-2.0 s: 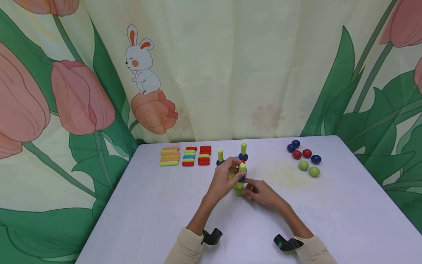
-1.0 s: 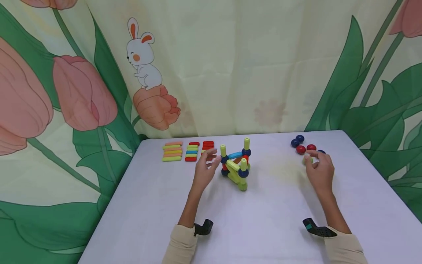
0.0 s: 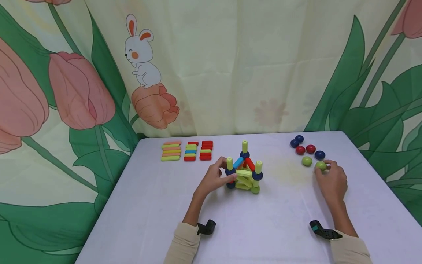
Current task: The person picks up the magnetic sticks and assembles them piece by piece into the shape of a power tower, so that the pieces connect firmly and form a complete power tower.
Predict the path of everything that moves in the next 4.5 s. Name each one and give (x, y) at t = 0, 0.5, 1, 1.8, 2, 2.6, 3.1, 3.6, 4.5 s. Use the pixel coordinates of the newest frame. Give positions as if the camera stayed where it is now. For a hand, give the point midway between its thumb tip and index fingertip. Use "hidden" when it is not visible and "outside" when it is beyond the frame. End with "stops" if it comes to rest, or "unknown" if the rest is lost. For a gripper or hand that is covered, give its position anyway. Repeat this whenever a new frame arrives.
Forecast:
magnetic stick tower: (245, 173) (245, 173) (245, 174) (245, 174) (247, 176) (249, 179) (249, 183) (247, 185) (245, 182)
green magnetic ball: (321, 166) (292, 149) (252, 135) (246, 138) (244, 139) (242, 143) (237, 150) (233, 155) (229, 157)
green magnetic ball: (307, 161) (307, 161) (307, 161) (307, 161) (307, 161) (304, 160) (293, 163) (271, 150) (257, 149)
left hand: (236, 170) (240, 167) (240, 168) (239, 170) (237, 174) (238, 161) (242, 168) (243, 174) (240, 173)
right hand: (326, 166) (295, 148) (257, 135) (266, 136) (285, 141) (306, 159) (293, 162) (275, 149) (276, 149)

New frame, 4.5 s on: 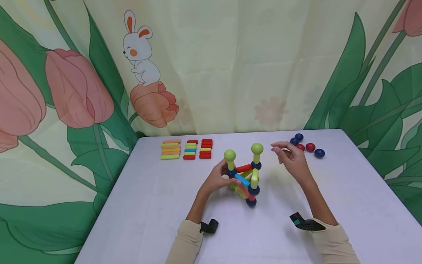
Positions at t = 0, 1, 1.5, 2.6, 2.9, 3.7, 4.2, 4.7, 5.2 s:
magnetic stick tower: (245, 181) (243, 173) (244, 173) (247, 173) (246, 172) (244, 176) stops
green magnetic ball: (257, 148) (240, 139) (240, 138) (247, 141) (247, 141) (247, 141) (247, 141) (247, 141) (251, 142)
dark blue magnetic ball: (319, 153) (318, 154) (316, 151) (265, 155) (261, 166) stops
long light green stick: (170, 157) (170, 157) (170, 157) (170, 157) (170, 157) (171, 156) (170, 165) (213, 152) (233, 150)
left hand: (240, 172) (241, 171) (234, 172) (236, 176) (230, 168) (172, 159) (172, 166) (214, 149) (234, 150)
right hand: (277, 148) (320, 154) (316, 147) (266, 160) (263, 169) (268, 175) (260, 152) (255, 146) (255, 142)

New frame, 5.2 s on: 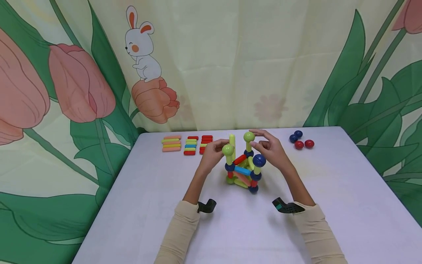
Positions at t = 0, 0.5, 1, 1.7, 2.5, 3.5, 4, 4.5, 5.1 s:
magnetic stick tower: (243, 172) (243, 171) (242, 171) (243, 172) (248, 169) (252, 170) stops
green magnetic ball: (228, 150) (228, 150) (228, 150) (228, 152) (235, 143) (239, 141) stops
green magnetic ball: (249, 136) (248, 137) (247, 136) (247, 136) (262, 136) (269, 139) stops
long light green stick: (232, 145) (238, 149) (238, 151) (239, 151) (248, 149) (254, 148) stops
long pink stick: (171, 150) (171, 150) (171, 150) (171, 150) (173, 156) (230, 156) (245, 162) (246, 159) (248, 160)
left hand: (233, 145) (239, 147) (239, 148) (193, 151) (174, 157) (234, 157) (247, 161) (250, 158) (244, 150)
right hand: (254, 138) (252, 137) (252, 136) (246, 151) (259, 154) (265, 158) stops

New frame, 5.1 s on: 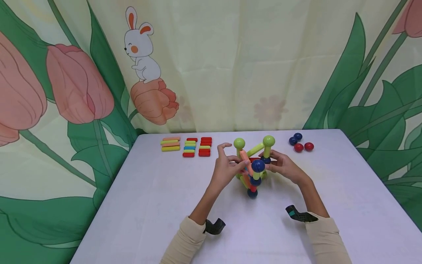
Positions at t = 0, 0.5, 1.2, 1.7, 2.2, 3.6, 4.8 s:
magnetic stick tower: (252, 172) (252, 172) (252, 169) (252, 167) (244, 165) stops
green magnetic ball: (239, 144) (241, 144) (242, 140) (243, 134) stops
green magnetic ball: (268, 141) (268, 141) (270, 141) (270, 144) (263, 148) (260, 150) (260, 150)
dark blue magnetic ball: (258, 166) (258, 166) (253, 162) (242, 156) (229, 150) stops
long pink stick: (247, 163) (247, 162) (246, 157) (242, 147) (237, 149) (236, 145) (236, 145)
long yellow stick: (171, 149) (171, 149) (171, 149) (171, 149) (172, 149) (213, 170) (242, 159)
left hand: (243, 153) (247, 149) (207, 152) (173, 156) (171, 151) (218, 173) (246, 158)
right hand: (265, 161) (265, 160) (265, 159) (263, 162) (254, 163) stops

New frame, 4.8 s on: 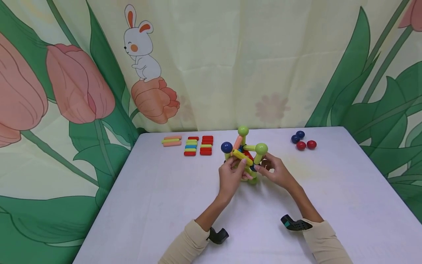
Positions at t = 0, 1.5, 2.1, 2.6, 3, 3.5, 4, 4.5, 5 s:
short red stick: (206, 153) hidden (207, 154) (205, 159) (215, 140) (225, 134) (232, 137) (234, 140) (235, 139)
left hand: (247, 157) (212, 150) (210, 157) (210, 161) (218, 139) (228, 134) (236, 138) (235, 140) (212, 144)
right hand: (258, 163) (255, 167) (255, 166) (267, 154) (261, 133) (248, 129) (247, 129) (245, 129) (257, 132)

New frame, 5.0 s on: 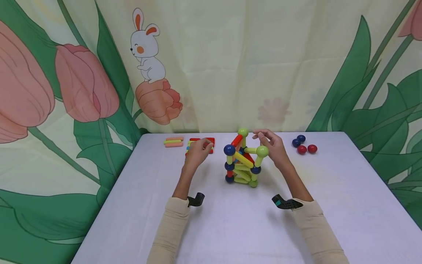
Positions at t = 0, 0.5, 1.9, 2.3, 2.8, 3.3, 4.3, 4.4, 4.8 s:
dark blue magnetic ball: (229, 150) (229, 150) (229, 150) (229, 150) (229, 150) (231, 152) (238, 155) stops
short red stick: (191, 155) (192, 155) (225, 136) (234, 140) (243, 146) (246, 152) (251, 150) stops
left hand: (214, 146) (194, 157) (228, 140) (236, 141) (245, 147) (248, 152) (212, 153) (211, 155) (216, 155)
right hand: (259, 134) (269, 146) (264, 153) (265, 153) (264, 152) (264, 152) (257, 161) stops

